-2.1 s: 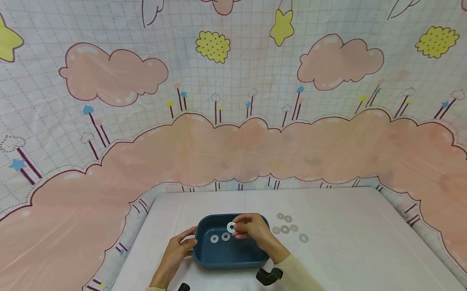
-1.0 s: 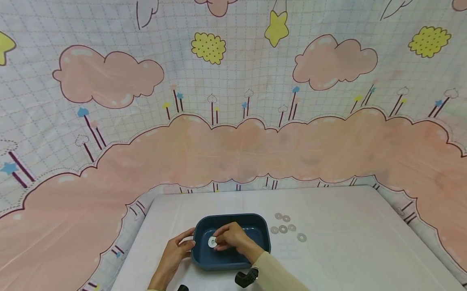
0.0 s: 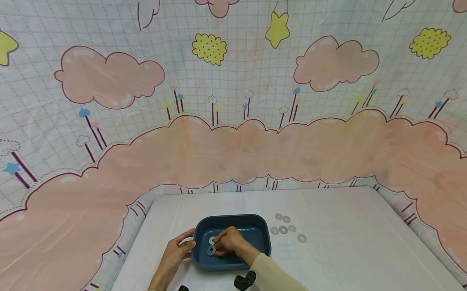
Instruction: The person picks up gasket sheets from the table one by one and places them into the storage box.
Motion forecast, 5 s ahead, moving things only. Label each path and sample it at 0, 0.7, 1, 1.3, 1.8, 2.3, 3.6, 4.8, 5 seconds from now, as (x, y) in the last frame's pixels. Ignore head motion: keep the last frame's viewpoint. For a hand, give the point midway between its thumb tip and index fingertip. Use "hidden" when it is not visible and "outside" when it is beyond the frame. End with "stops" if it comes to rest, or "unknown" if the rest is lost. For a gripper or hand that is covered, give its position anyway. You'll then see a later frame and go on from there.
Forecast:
right hand: (210, 246) (214, 240) (217, 234) (221, 231) (234, 224) (252, 222) (291, 224) (298, 237) (297, 238)

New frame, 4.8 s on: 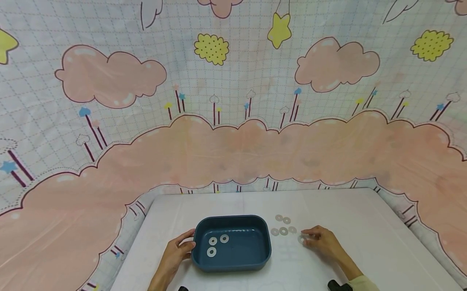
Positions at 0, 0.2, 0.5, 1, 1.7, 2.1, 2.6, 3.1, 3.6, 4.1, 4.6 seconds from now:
flat metal washer: (301, 238) (301, 238) (302, 239) (303, 239) (303, 238) (297, 233) (291, 226) (281, 221) (269, 217) (253, 218) (239, 223)
right hand: (298, 238) (297, 239) (297, 240) (298, 239) (298, 235) (293, 229) (288, 223) (278, 218) (266, 214) (250, 214) (236, 220)

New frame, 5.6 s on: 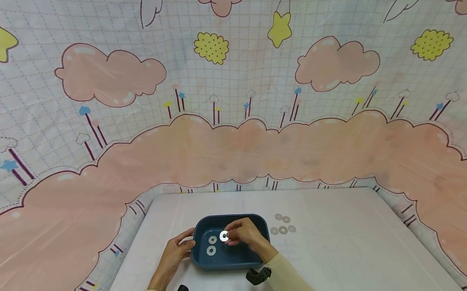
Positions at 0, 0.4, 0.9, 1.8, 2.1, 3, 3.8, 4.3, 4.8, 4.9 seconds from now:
flat metal washer: (224, 236) (224, 241) (225, 247) stops
right hand: (221, 232) (220, 238) (221, 243) (224, 240) (226, 235) (245, 224) (276, 220) (288, 219) (289, 222) (289, 223)

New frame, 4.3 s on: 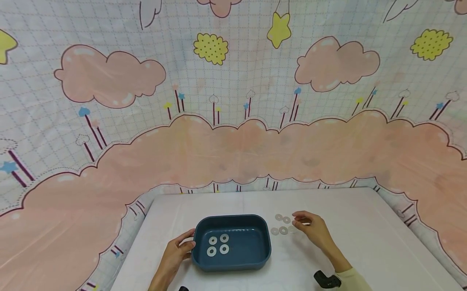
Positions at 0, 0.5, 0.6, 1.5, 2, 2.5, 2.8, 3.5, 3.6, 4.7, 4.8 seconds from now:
flat metal washer: (293, 229) (293, 229) (293, 229) (293, 229) (294, 229) (295, 231) (295, 228) (294, 224) (293, 224) (274, 220) (272, 220)
right hand: (288, 219) (289, 221) (289, 223) (288, 229) (289, 229) (291, 228) (291, 225) (289, 222) (289, 221) (269, 217) (267, 217)

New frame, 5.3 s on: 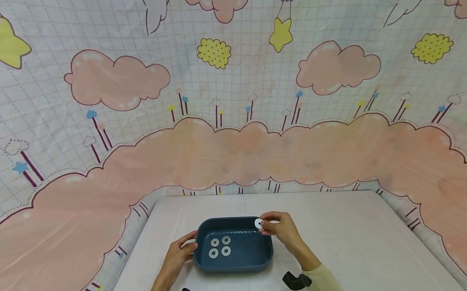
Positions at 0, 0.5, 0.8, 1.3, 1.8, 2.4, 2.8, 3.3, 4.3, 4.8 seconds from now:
flat metal washer: (259, 223) (247, 225) (242, 228) (237, 231) (237, 236) stops
right hand: (256, 220) (244, 222) (238, 225) (234, 230) (233, 233) (234, 235) (235, 233) (238, 226) (259, 219) (274, 219)

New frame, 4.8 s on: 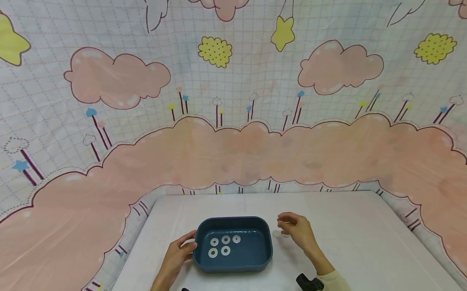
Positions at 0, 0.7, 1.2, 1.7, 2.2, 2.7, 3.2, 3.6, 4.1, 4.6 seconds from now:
right hand: (274, 220) (288, 220) (287, 219) (284, 220) (284, 221) (284, 222) (287, 221) (290, 222) (292, 222) (288, 219)

